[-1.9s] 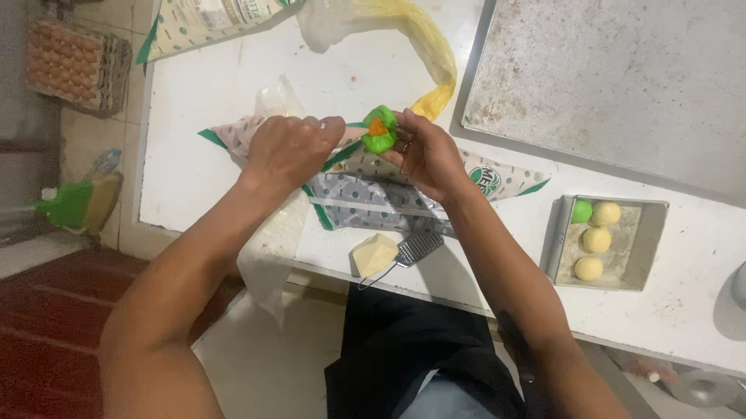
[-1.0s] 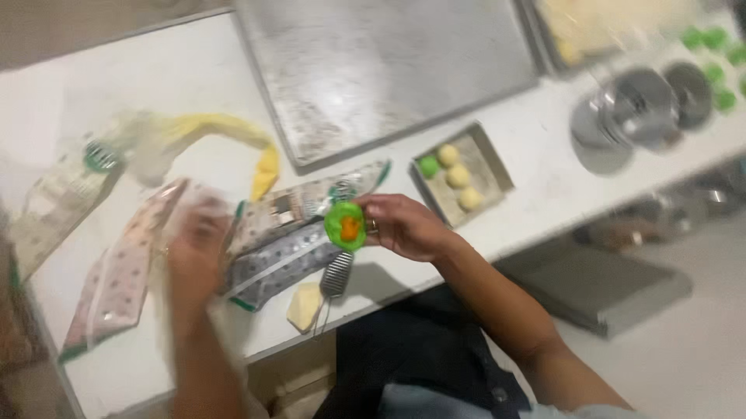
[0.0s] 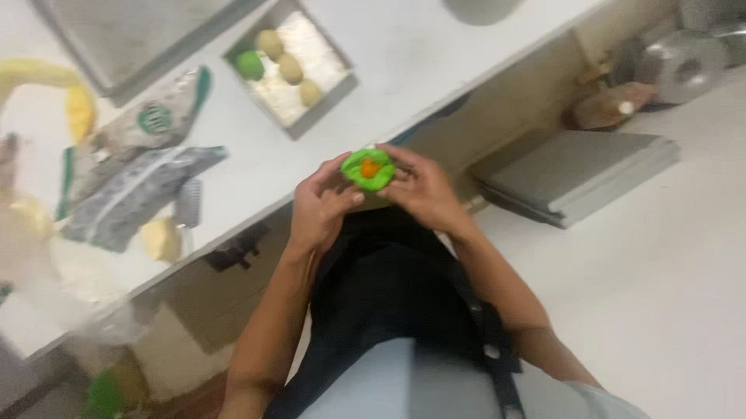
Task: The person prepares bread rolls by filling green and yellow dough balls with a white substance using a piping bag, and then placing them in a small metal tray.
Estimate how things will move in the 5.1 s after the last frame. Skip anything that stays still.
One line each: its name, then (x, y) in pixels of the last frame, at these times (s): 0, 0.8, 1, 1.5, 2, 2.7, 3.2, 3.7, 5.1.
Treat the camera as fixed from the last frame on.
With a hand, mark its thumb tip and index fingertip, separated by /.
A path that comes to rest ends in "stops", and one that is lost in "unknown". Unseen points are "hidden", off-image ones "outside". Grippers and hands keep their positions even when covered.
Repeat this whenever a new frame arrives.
green dough ball: (368, 169) (438, 196) (441, 187) (467, 180) (454, 173) (403, 146) (407, 113) (402, 119) outside
left hand: (368, 200)/(352, 157) (426, 207)/(422, 192) (427, 196)/(425, 188) (457, 185)/(462, 178) (446, 180)/(447, 180) (401, 150)/(396, 142) (414, 121)/(413, 113) (399, 119)/(401, 117) outside
right hand: (376, 199)/(377, 148) (444, 204)/(445, 184) (454, 191)/(451, 178) (473, 189)/(460, 166) (455, 185)/(482, 125) (417, 158)/(448, 84) (412, 123)/(447, 32) (404, 119)/(430, 32) outside

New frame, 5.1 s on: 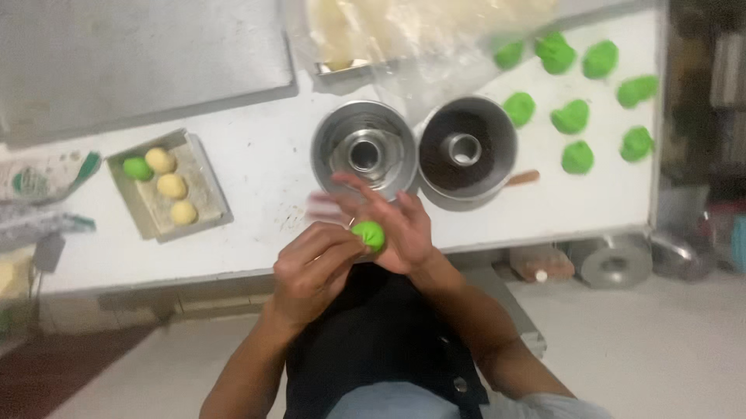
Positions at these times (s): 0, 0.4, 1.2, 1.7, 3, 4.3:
green dough ball: (368, 236) (367, 227) (268, 259) (144, 203) (160, 180) (153, 185)
left hand: (363, 244)/(369, 247) (361, 236)/(367, 240) (257, 270)/(257, 273) (50, 274)/(36, 270) (28, 272)/(21, 270) (249, 237)/(246, 232)
right hand: (404, 190)/(333, 176) (391, 173)/(324, 177) (284, 224)/(248, 229) (151, 215)/(141, 168) (172, 198)/(157, 187) outside

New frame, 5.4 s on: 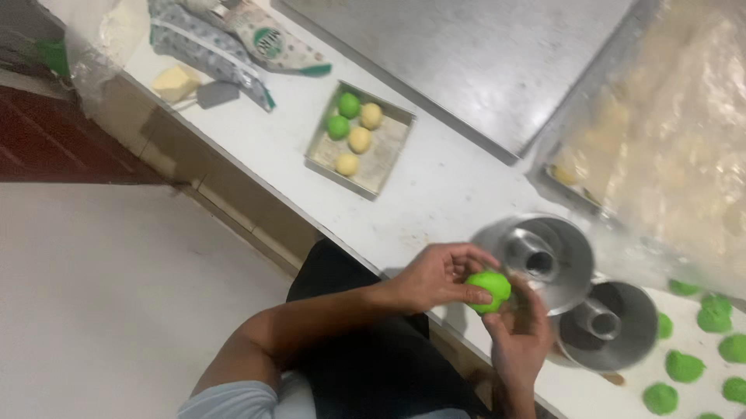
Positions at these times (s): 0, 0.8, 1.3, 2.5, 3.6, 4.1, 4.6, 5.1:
green dough ball: (487, 291) (245, 181) (265, 186) (207, 87) (188, 39) (164, 30) outside outside
left hand: (486, 297)/(497, 265) (220, 189)/(255, 157) (232, 202)/(238, 194) outside outside outside outside outside
right hand: (485, 308)/(525, 278) (259, 178)/(272, 168) (282, 200)/(280, 186) (214, 80)/(221, 82) (190, 31)/(201, 33) (166, 23)/(179, 23) outside outside

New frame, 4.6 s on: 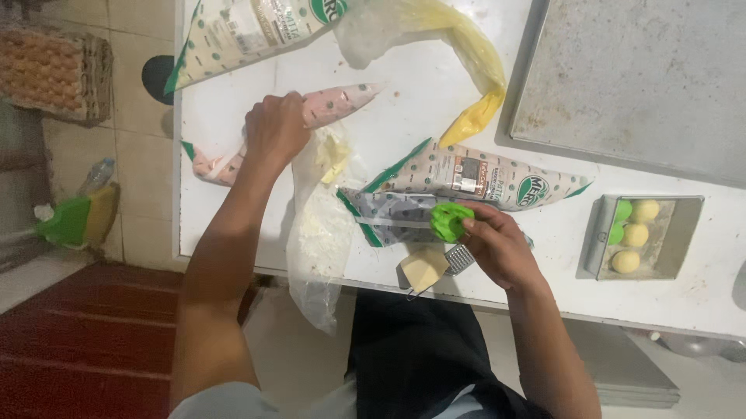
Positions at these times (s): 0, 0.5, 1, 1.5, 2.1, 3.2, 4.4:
green dough ball: (451, 221) (426, 138) (420, 119) (407, 120) (396, 120) (446, 184) (600, 403)
pink patterned piping bag: (283, 128) (285, 128) (294, 130) (286, 130) (278, 130) (246, 128) (246, 128)
left hand: (296, 116)/(294, 112) (338, 101)/(335, 96) (356, 115)/(352, 105) (345, 119)/(349, 107) (337, 121)/(340, 109) (397, 147)/(399, 136) (418, 336)/(409, 333)
right hand: (465, 221)/(449, 205) (437, 131)/(424, 121) (433, 122)/(424, 104) (420, 126)/(411, 104) (412, 127)/(401, 107) (460, 198)/(450, 161) (623, 415)/(597, 377)

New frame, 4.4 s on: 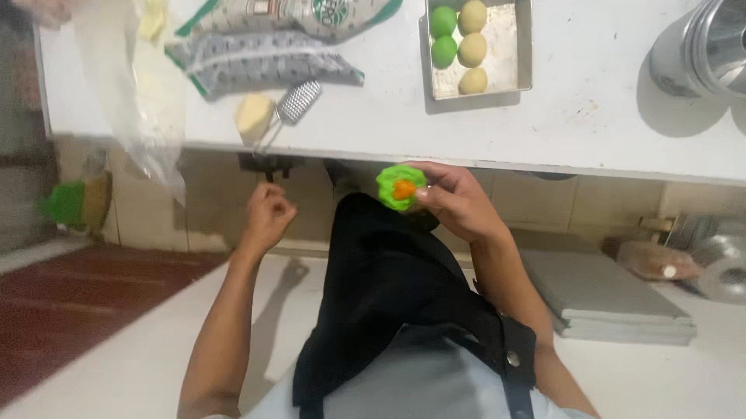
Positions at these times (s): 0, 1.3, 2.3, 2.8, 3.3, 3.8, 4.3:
green dough ball: (401, 187) (478, 148) (505, 58) (532, 67) (514, 77) (481, 61) (447, 59)
left hand: (282, 205)/(276, 206) (475, 133)/(477, 133) (493, 82)/(486, 48) (530, 83)/(505, 79) (506, 97)/(494, 86) (469, 79)/(464, 73) (446, 65)/(442, 66)
right hand: (418, 190)/(400, 165) (499, 123)/(490, 110) (508, 94)/(541, 36) (535, 89)/(578, 21) (526, 93)/(537, 35) (487, 76)/outside (456, 85)/outside

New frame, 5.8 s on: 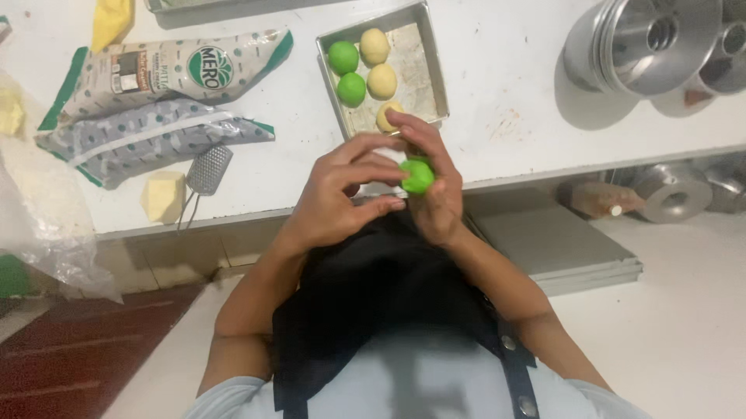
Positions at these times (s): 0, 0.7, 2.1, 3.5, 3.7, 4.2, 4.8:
green dough ball: (416, 176) (425, 181) (647, 118) (353, 120) (352, 119) (359, 122) (355, 115)
left hand: (406, 204)/(403, 182) (422, 185)/(419, 184) (676, 116)/(681, 114) (279, 197)/(267, 192) (266, 189)/(262, 184) (285, 164)/(280, 160) (292, 152)/(287, 143)
right hand: (447, 194)/(407, 127) (477, 162)/(421, 110) (633, 102)/(604, 86) (352, 134)/(350, 61) (360, 133)/(349, 61) (364, 134)/(360, 134) (362, 132)/(357, 129)

